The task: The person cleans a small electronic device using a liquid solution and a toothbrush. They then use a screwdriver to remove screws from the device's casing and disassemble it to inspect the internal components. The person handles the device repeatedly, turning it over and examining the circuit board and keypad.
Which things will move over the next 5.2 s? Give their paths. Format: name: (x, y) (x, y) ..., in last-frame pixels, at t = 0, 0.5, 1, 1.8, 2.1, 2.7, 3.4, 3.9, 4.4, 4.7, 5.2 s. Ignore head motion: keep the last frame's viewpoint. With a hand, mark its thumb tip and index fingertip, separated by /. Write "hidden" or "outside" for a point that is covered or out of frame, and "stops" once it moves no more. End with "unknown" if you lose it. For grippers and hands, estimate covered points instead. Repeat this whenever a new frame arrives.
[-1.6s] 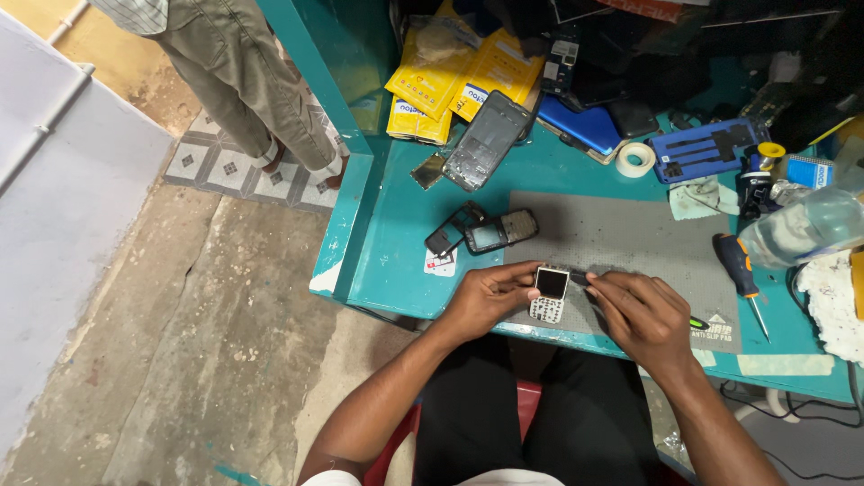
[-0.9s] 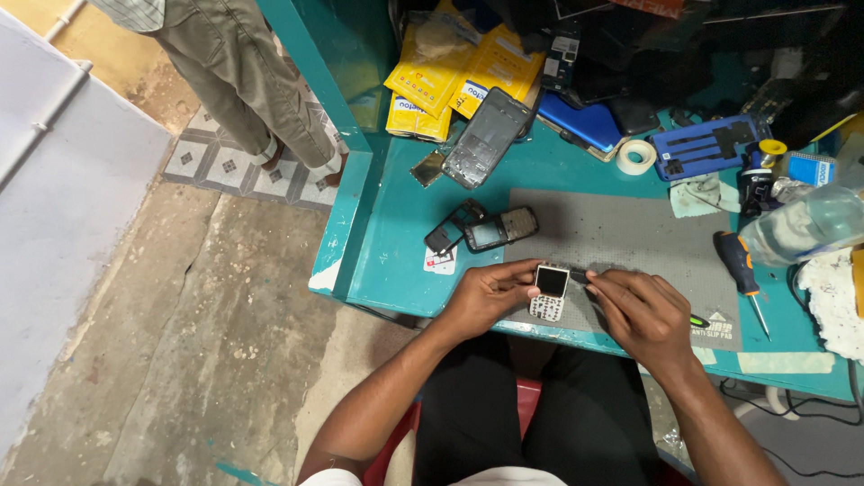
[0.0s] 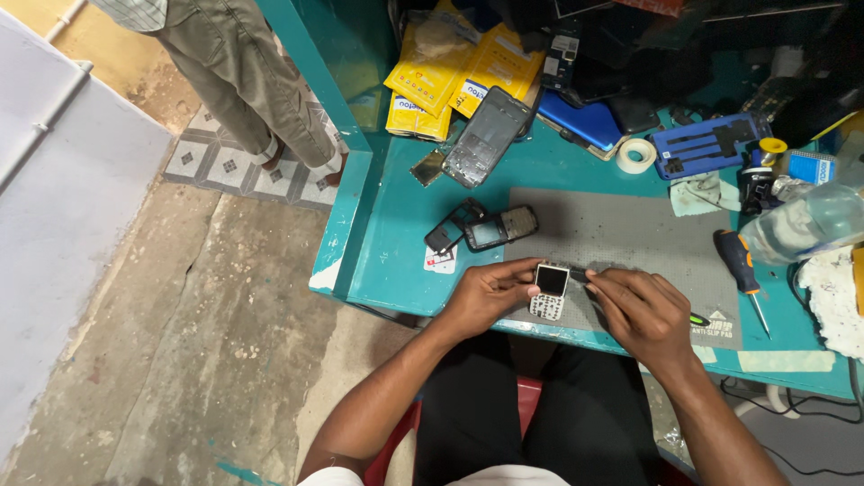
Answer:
keypad phone circuit board with screen: (549, 290) (548, 292) (547, 293) (546, 295) (546, 297) (545, 298) (536, 293) (537, 296) (536, 300) (531, 295) (529, 291)
green and black toothbrush: (639, 296) (639, 298) (639, 298) (637, 300) (636, 301) (638, 300) (621, 293) (620, 294) (619, 293) (623, 283) (640, 282)
left hand: (535, 291)/(542, 261) (535, 292)/(541, 263) (533, 293)/(540, 265) (532, 295)/(537, 266) (531, 296)/(537, 268) (530, 298)/(534, 269) (523, 295)/(526, 268) (526, 299)/(526, 271) (527, 301)/(527, 274) (519, 293)/(521, 270) (515, 289)/(516, 267)
right hand: (594, 288)/(591, 276) (593, 289)/(591, 276) (592, 290)/(590, 276) (589, 293)/(586, 279) (588, 294)/(586, 280) (589, 293)/(587, 281) (576, 288)/(579, 279) (580, 283)/(584, 277) (590, 279)/(590, 275) (609, 284)/(598, 272) (620, 288)/(616, 260)

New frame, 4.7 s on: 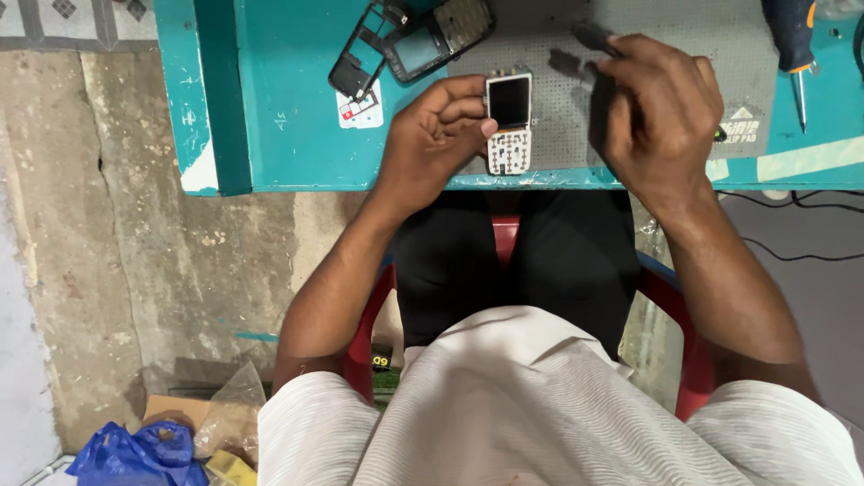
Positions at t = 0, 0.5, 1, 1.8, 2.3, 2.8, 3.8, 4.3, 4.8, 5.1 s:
keypad phone circuit board with screen: (509, 123) (504, 118) (503, 116) (503, 118) (497, 116) (495, 108) (512, 112) (532, 111) stops
green and black toothbrush: (652, 78) (682, 65) (676, 76) stops
left hand: (490, 126)/(491, 84) (483, 121)/(483, 80) (482, 121)/(481, 79) (482, 121)/(481, 79) (479, 120)/(477, 81) (472, 116)/(471, 74) (492, 121)/(488, 75) (512, 143)/(515, 101) (511, 144)/(515, 105) (511, 148)/(516, 110)
right hand: (628, 81)/(611, 66) (647, 78)/(645, 31) (609, 86)/(620, 63) (595, 95)/(607, 82) (595, 96)/(605, 90) (595, 102)/(599, 96) (549, 153)/(553, 93) (547, 148)/(541, 106) (548, 145)/(544, 111) (548, 144)/(546, 111)

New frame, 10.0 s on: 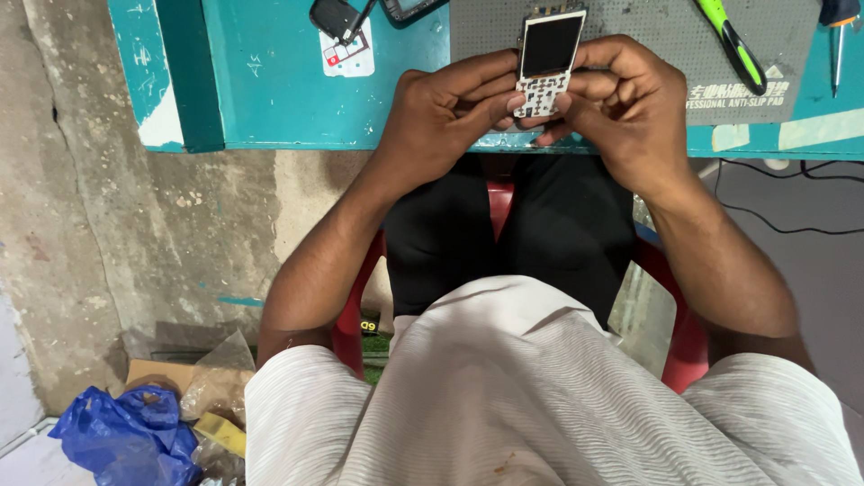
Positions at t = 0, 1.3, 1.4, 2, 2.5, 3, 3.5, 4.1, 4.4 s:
right hand: (562, 92)/(559, 62) (561, 92)/(560, 54) (560, 94)/(559, 52) (558, 97)/(557, 51) (558, 99)/(558, 56) (543, 104)/(560, 62) (541, 109)/(559, 67) (544, 103)/(563, 65) (544, 103)/(563, 66)

